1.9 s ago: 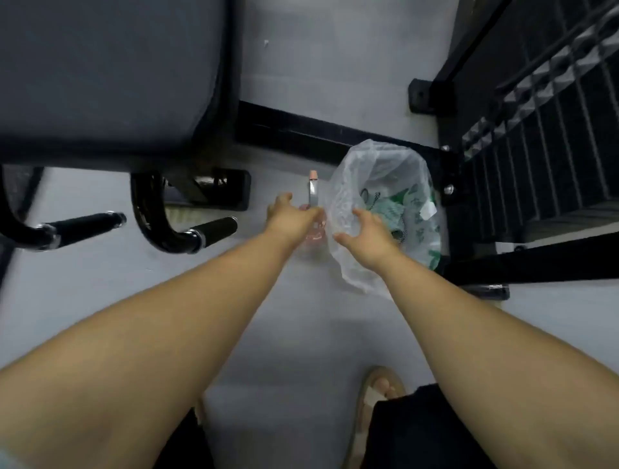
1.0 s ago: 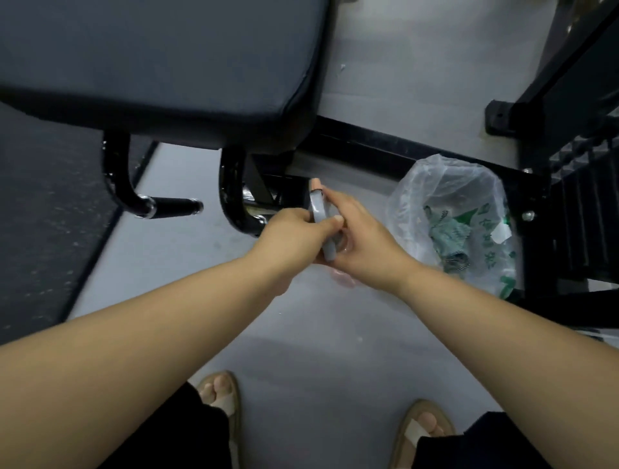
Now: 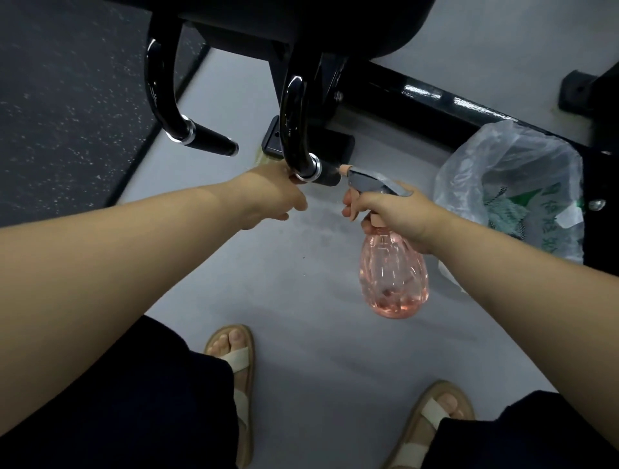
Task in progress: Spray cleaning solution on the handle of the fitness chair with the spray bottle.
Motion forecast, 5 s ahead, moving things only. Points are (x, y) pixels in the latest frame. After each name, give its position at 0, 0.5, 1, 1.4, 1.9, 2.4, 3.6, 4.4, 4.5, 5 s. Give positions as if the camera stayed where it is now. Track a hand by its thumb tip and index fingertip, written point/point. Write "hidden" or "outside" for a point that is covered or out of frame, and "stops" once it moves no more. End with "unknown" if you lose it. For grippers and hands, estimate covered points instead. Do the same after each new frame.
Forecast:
pink spray bottle: (389, 253) (398, 257) (316, 275) (268, 276) (213, 236) (206, 215) (109, 187) (142, 203) (138, 199) (174, 233)
left hand: (306, 203)/(310, 172) (304, 201)/(310, 174) (336, 284)/(335, 211) (291, 257)/(295, 203) (263, 201)/(267, 205) (259, 200)/(269, 197) (143, 163)/(166, 153) (167, 175)/(179, 171) (169, 172)/(174, 171) (201, 209)/(199, 194)
right hand: (350, 209)/(340, 201) (361, 209)/(357, 210) (302, 237)/(322, 209) (277, 239)/(258, 210) (324, 150)/(322, 160) (328, 178)/(332, 162) (211, 128)/(217, 128) (204, 126)/(209, 126) (203, 125)/(209, 127) (167, 227)/(196, 178)

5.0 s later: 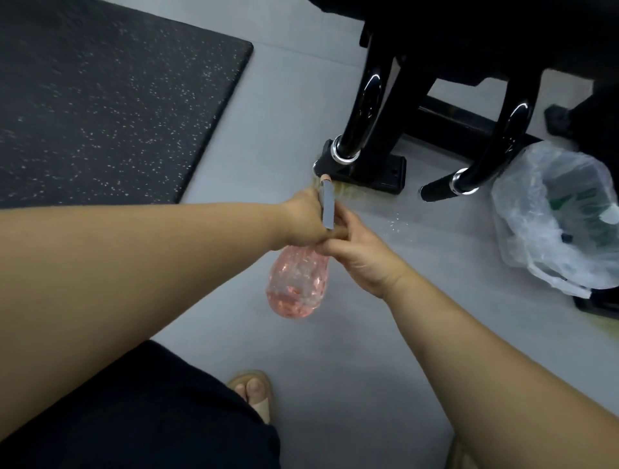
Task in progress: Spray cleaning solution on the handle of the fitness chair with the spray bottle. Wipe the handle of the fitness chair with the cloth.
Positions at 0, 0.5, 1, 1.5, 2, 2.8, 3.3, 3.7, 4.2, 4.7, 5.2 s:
pink spray bottle: (303, 261) (376, 260) (389, 258) (383, 262) (468, 267) (473, 210) (481, 207) stops
green knitted cloth: (565, 221) (565, 221) (565, 221) (565, 221) (565, 221) (565, 221) (565, 221) (532, 234) (569, 220) (578, 235) (463, 235)
left hand: (346, 232)/(339, 215) (343, 240)/(339, 209) (318, 191)/(328, 151) (323, 200)/(316, 167) (444, 228)/(421, 192) (441, 210)/(430, 200) (552, 233)/(529, 215) (532, 245)/(528, 217) (547, 242)/(538, 217) (609, 195)/(549, 182) (459, 201)/(459, 187)
right hand: (315, 253)/(318, 200) (369, 220)/(379, 197) (372, 206)/(366, 199) (370, 213)/(369, 198) (441, 235)/(458, 234) (475, 210)/(480, 196) (537, 250)/(532, 227) (539, 236)/(538, 216) (576, 194)/(577, 194) (544, 206)/(549, 188) (478, 261)/(459, 237)

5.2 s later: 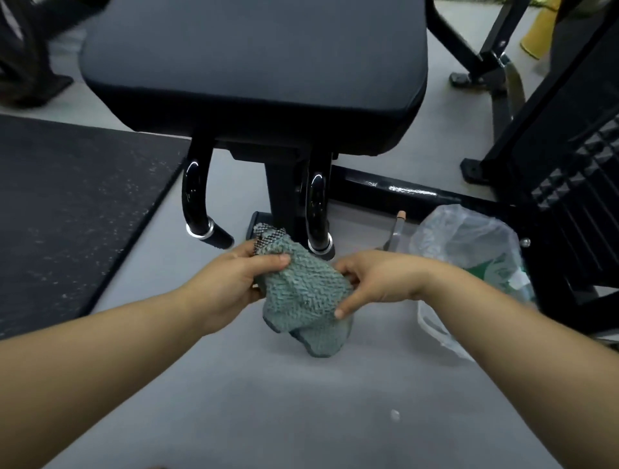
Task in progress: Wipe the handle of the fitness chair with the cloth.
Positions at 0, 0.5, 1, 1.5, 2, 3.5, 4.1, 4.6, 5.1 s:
green knitted cloth: (304, 293) (314, 253) (310, 247) (312, 250) (317, 261) (321, 251) (311, 231) (303, 203) (309, 227)
left hand: (291, 261)/(296, 249) (292, 243)/(293, 236) (301, 242)/(317, 236) (288, 241)/(310, 238) (304, 239)/(314, 226) (290, 205)/(343, 219) (258, 158)/(314, 195) (283, 184)/(295, 198) (302, 189)/(314, 205)
right hand: (331, 316)/(321, 293) (347, 236)/(332, 227) (323, 215)/(304, 229) (326, 212)/(305, 230) (327, 215)/(310, 232) (335, 210)/(306, 222) (297, 245)/(310, 190) (280, 207)/(296, 192) (294, 238)/(307, 195)

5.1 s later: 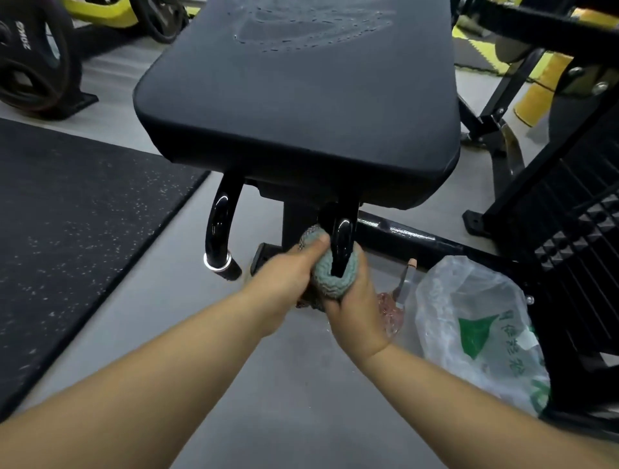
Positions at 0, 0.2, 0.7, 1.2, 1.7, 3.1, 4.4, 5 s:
green knitted cloth: (329, 271) (328, 261) (320, 280) (331, 292) (328, 287) (332, 301) (188, 265) (202, 231)
left hand: (327, 233)/(333, 249) (313, 229)/(332, 245) (302, 269)/(335, 264) (317, 256)/(347, 267) (320, 244)/(345, 264) (315, 259)/(345, 260) (167, 232)/(169, 231) (199, 215)/(223, 222)
right hand: (311, 280)/(328, 238) (306, 259)/(321, 239) (310, 286)/(329, 246) (330, 292)/(337, 256) (335, 275)/(332, 249) (353, 257)/(321, 257) (215, 256)/(218, 239) (205, 191)/(218, 211)

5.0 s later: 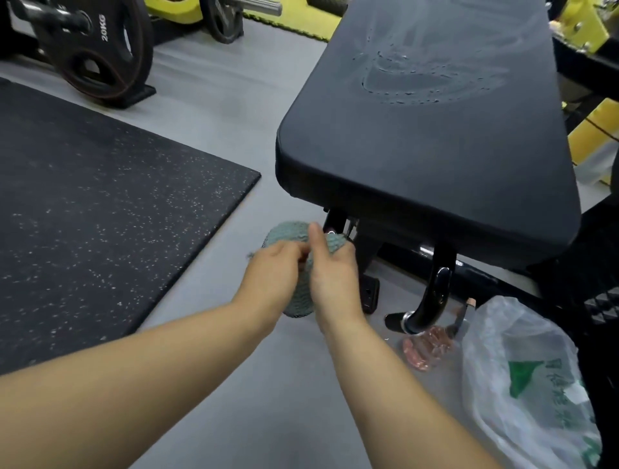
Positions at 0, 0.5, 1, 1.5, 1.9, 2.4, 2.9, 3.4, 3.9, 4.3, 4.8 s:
green knitted cloth: (302, 259) (302, 251) (300, 264) (299, 276) (296, 302) (291, 307) (299, 309) (297, 305) (297, 306) (295, 301) (292, 310)
left hand: (304, 245)/(325, 255) (274, 240)/(298, 234) (275, 242)/(296, 244) (282, 252)/(299, 257) (279, 243)/(298, 238) (283, 254)/(306, 260) (304, 296)/(315, 279) (296, 298)/(294, 288) (299, 273)/(318, 274) (289, 252)/(327, 267) (293, 278)/(310, 287)
right hand: (310, 222)/(311, 239) (303, 198)/(301, 211) (306, 218)/(308, 236) (292, 265)/(315, 250) (331, 251)/(289, 258) (326, 259)/(294, 269) (325, 248)/(298, 271) (326, 249)/(295, 270) (324, 259)/(296, 267) (323, 263)/(298, 261) (298, 272)/(287, 274)

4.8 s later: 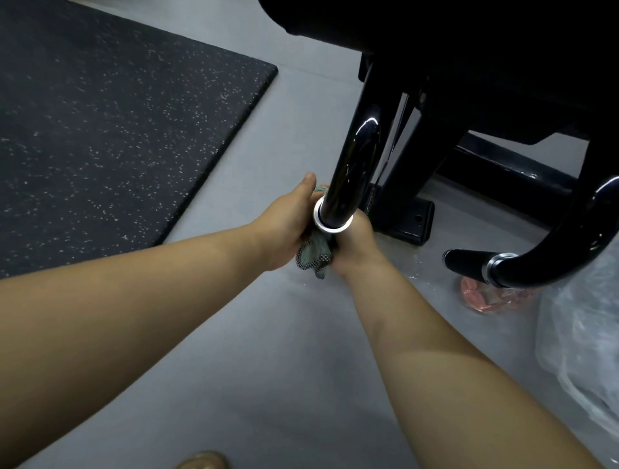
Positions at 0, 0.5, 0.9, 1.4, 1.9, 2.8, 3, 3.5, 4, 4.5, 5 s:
green knitted cloth: (315, 248) (322, 251) (321, 257) (326, 231) (310, 216) (310, 218) (310, 219) (305, 219) (345, 157) (327, 196) (355, 209)
left hand: (315, 204)/(339, 217) (318, 195)/(319, 226) (302, 161)/(332, 191) (290, 179)/(323, 185) (279, 200)/(304, 190) (303, 206)/(322, 197) (305, 210)/(318, 199) (286, 201)/(315, 203) (290, 105)/(343, 52) (291, 223)/(313, 217) (319, 217)/(341, 202)
right hand: (324, 196)/(308, 199) (321, 213)/(316, 209) (349, 187)/(329, 184) (306, 242)/(328, 164) (286, 213)/(320, 191) (288, 216)/(309, 189) (290, 221)/(309, 199) (291, 218)/(313, 199) (326, 63)/(320, 103) (294, 199)/(350, 161) (371, 227)/(350, 203)

